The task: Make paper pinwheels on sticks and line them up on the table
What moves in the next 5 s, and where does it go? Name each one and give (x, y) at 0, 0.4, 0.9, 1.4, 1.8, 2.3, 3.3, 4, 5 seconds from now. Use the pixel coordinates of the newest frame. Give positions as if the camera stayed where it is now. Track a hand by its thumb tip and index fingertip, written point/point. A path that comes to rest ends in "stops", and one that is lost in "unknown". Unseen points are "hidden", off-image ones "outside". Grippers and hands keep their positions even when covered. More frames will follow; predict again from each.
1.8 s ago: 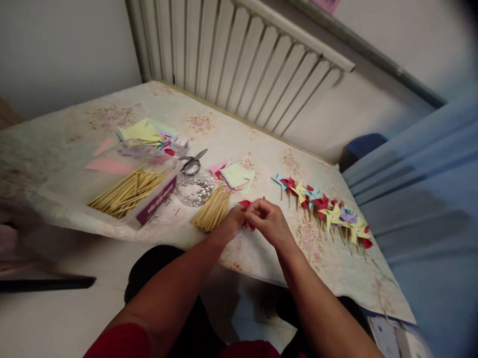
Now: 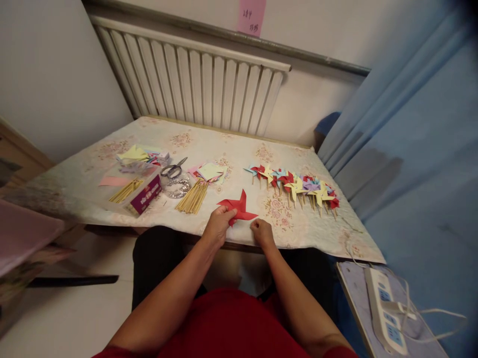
red paper pinwheel: (239, 209) (236, 208) (235, 209) (234, 209) (235, 210) (237, 210) (240, 211) (241, 216) (239, 219)
left hand: (239, 210)/(233, 213) (236, 210)/(230, 215) (234, 211)/(228, 216) (233, 212)/(228, 217) (234, 212)/(229, 218) (239, 214)/(234, 219) (238, 216)/(234, 221) (237, 219)/(241, 219) (236, 222)/(240, 222)
right hand: (254, 227)/(252, 228) (253, 227)/(252, 229) (255, 226)/(254, 227) (256, 228)/(254, 228) (264, 214)/(263, 215) (242, 216)/(241, 219) (243, 216)/(242, 221) (244, 219)/(242, 224) (243, 222)/(240, 228)

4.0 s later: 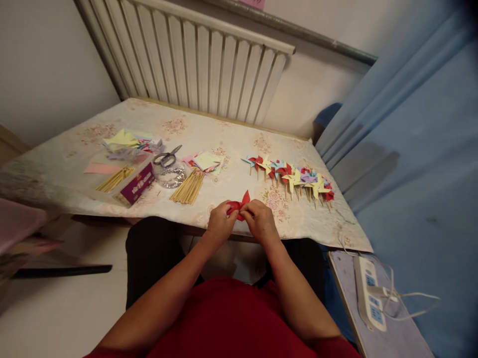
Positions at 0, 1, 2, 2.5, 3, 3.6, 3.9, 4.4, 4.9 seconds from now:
left hand: (236, 211)/(240, 211) (234, 214)/(239, 214) (233, 215)/(235, 218) (231, 214)/(233, 218) (231, 214)/(231, 218) (235, 215)/(230, 219) (235, 215)/(232, 219) (236, 217)/(236, 216) (237, 218)/(236, 219)

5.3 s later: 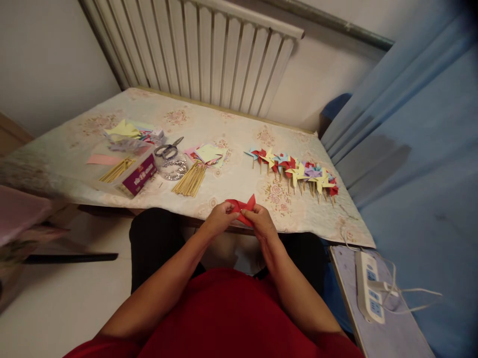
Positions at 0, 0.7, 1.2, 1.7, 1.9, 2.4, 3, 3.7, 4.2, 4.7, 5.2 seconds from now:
red paper pinwheel: (243, 209) (243, 210) (259, 202) stops
thin wooden stick: hidden hidden hidden hidden hidden (205, 189) (210, 195) stops
left hand: (240, 214)/(237, 213) (240, 212)/(239, 212) (216, 204)/(217, 199) (205, 199)/(205, 190) (204, 199)/(204, 193) (205, 199)/(207, 196) (206, 199)/(207, 199) stops
right hand: (242, 211)/(240, 208) (240, 212)/(241, 211) (259, 203)/(261, 200) (263, 204)/(265, 200) stops

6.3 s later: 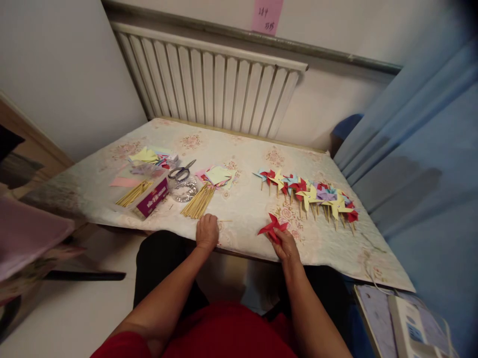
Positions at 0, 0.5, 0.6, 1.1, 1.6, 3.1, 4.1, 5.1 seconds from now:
left hand: (215, 222)/(216, 222) (215, 222)/(216, 222) (215, 222)/(216, 222) (215, 222)/(216, 222) (215, 222)/(216, 222) (215, 222)/(216, 222) (222, 224)/(218, 224) (230, 228)/(232, 229)

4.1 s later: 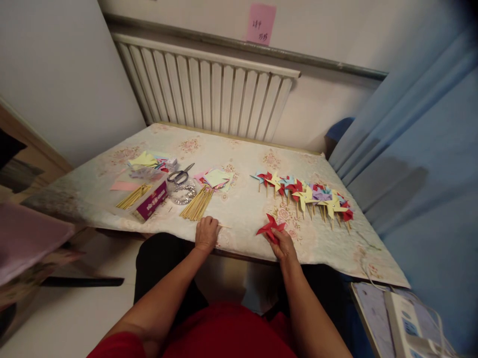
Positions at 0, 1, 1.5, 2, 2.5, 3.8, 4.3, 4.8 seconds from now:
thin wooden stick: (220, 226) hidden hidden (227, 242) (233, 239) stops
left hand: (220, 225)/(217, 226) (229, 230)/(231, 230) (228, 225)/(232, 227) (237, 223)/(235, 221) (240, 226)/(239, 220) (241, 231)/(241, 224) (242, 231)/(243, 221) (243, 233)/(244, 219)

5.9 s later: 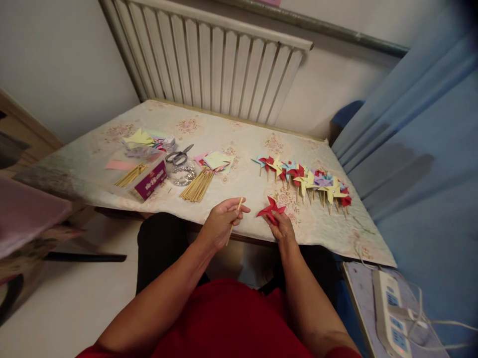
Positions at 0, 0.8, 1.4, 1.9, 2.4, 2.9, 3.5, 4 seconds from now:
left hand: (245, 212)/(246, 201) (245, 213)/(246, 201) (245, 211)/(246, 204) (243, 209)/(243, 207) stops

